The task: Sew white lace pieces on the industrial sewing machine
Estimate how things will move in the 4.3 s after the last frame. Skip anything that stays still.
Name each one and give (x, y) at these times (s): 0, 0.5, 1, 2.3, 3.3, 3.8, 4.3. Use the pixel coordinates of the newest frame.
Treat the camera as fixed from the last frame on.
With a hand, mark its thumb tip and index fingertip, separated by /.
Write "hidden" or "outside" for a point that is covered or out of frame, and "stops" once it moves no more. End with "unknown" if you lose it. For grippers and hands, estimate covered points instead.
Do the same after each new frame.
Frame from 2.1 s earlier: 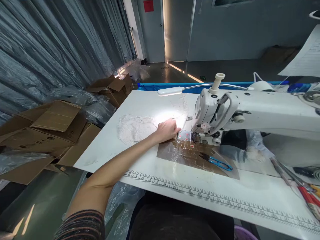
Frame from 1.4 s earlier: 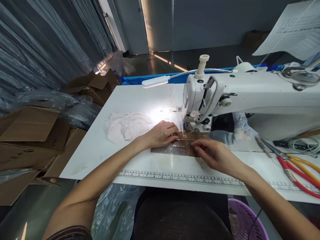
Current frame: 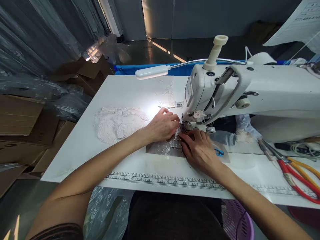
sheer white lace piece: (175, 139) (175, 139) (173, 141) (174, 127) (167, 143) (173, 125) (172, 127)
left hand: (178, 127)/(176, 128) (180, 128)/(181, 127) (180, 128)/(183, 128) (176, 123)/(178, 120) (169, 151)/(172, 139) (180, 125)/(175, 125) (176, 121)/(179, 120)
right hand: (184, 144)/(180, 135) (183, 142)/(183, 132) (183, 140)/(183, 132) (197, 147)/(192, 142) unknown

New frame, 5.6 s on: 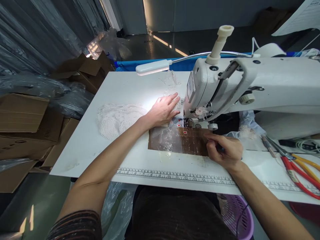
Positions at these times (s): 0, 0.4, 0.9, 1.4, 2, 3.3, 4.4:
sheer white lace piece: (233, 136) (233, 136) (233, 136) (233, 136) (229, 136) (218, 153) (204, 174)
blue thread snips: (234, 155) (234, 155) (234, 155) (228, 151) hidden (285, 179) (285, 179)
left hand: (177, 112)/(179, 105) (176, 156)/(177, 153) (175, 161)/(176, 161) (175, 160)/(177, 160) (176, 159)/(179, 162) (186, 160)/(187, 154) (206, 185)/(200, 176)
right hand: (212, 141)/(204, 139) (199, 142)/(192, 136) (189, 144)/(179, 136) (234, 145)/(223, 138) (224, 151)/(220, 147) (228, 179)/(217, 174) (219, 177)/(196, 167)

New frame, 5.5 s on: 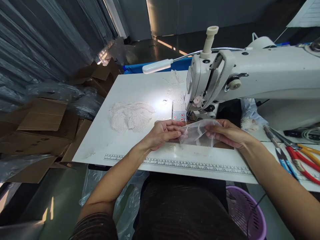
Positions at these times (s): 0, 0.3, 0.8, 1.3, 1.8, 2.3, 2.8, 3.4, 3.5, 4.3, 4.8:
sheer white lace piece: (173, 124) (173, 124) (173, 124) (173, 124) (173, 124) (173, 124) (168, 133) (181, 133) (181, 133) (178, 129) (177, 128)
sheer white lace piece: (198, 132) (199, 132) (204, 138) (207, 152) (166, 159) (136, 148) (124, 121) hidden hidden hidden hidden
left hand: (185, 136)/(185, 127) (186, 140)/(186, 127) (181, 135)/(183, 137) (184, 138)/(182, 144) (170, 180)/(174, 153) (136, 145)/(140, 143) (143, 123)/(145, 117) (177, 132)/(176, 131) (178, 129)/(177, 129) (179, 143)/(180, 143) (180, 141)/(181, 143)
right hand: (205, 129)/(203, 129) (205, 130)/(203, 129) (219, 148)/(220, 146) (228, 166)/(227, 163) (172, 182)/(160, 163) (184, 144)/(176, 138) (186, 140)/(178, 131) (198, 130)/(191, 128) (199, 130)/(192, 128) (193, 132)/(186, 126) (191, 131)/(184, 125)

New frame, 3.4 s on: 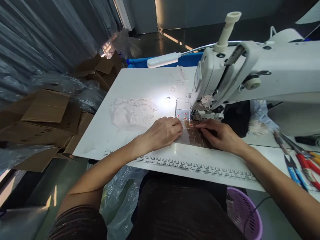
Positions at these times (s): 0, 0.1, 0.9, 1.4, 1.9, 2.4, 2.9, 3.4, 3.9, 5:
sheer white lace piece: (184, 133) (185, 132) (181, 127) (181, 126) (182, 126) (182, 126) (184, 129) (185, 128) (184, 129) (184, 131)
left hand: (179, 132)/(179, 131) (181, 129)/(179, 129) (181, 143)/(182, 144) (183, 141)/(183, 144) (182, 143)/(184, 144) (182, 143)/(184, 144) (185, 127)/(185, 124) (188, 122)/(191, 117) (188, 125)/(191, 117) (189, 125)/(189, 121)
right hand: (202, 131)/(194, 128) (203, 131)/(195, 128) (196, 133)/(189, 126) (194, 131)/(187, 124) (197, 134)/(188, 126) (199, 137)/(189, 131) (199, 138)/(189, 133) (198, 135)/(190, 128) stops

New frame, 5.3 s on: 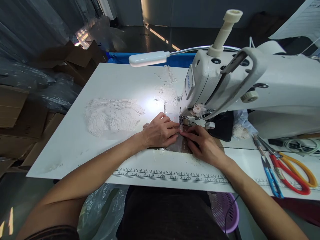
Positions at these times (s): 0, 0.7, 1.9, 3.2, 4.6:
sheer white lace piece: (176, 140) (178, 135) (179, 134) (175, 127) (173, 120)
left hand: (178, 135)/(179, 133) (180, 133)/(180, 124) (178, 137)/(177, 139) (177, 141)/(178, 133) (179, 139)/(178, 122)
right hand: (189, 142)/(180, 134) (189, 141)/(181, 129) (191, 134)/(183, 128) (187, 136)/(180, 128) (195, 132)/(193, 123)

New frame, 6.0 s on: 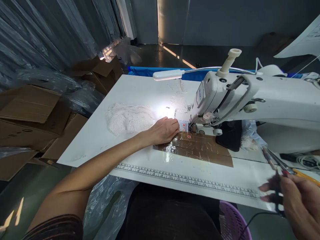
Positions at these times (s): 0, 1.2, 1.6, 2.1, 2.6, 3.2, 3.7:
sheer white lace piece: (179, 125) (182, 140) (186, 151) (188, 152) (186, 147) (155, 116) (160, 103)
blue thread snips: (278, 190) (193, 135) (187, 135) (184, 134) (207, 142) (226, 155) (226, 155)
left hand: (179, 130)/(175, 132) (190, 158)/(186, 147) (187, 163)/(182, 155) (188, 159)/(182, 154) (184, 142)/(179, 137) (158, 107)/(153, 101) (156, 91)/(149, 89)
right hand: (279, 182)/(275, 182) (195, 134)/(194, 137) (189, 134)/(193, 145) (182, 132)/(188, 142) (204, 143)/(208, 151) (161, 118)/(162, 116) (170, 97)/(169, 98)

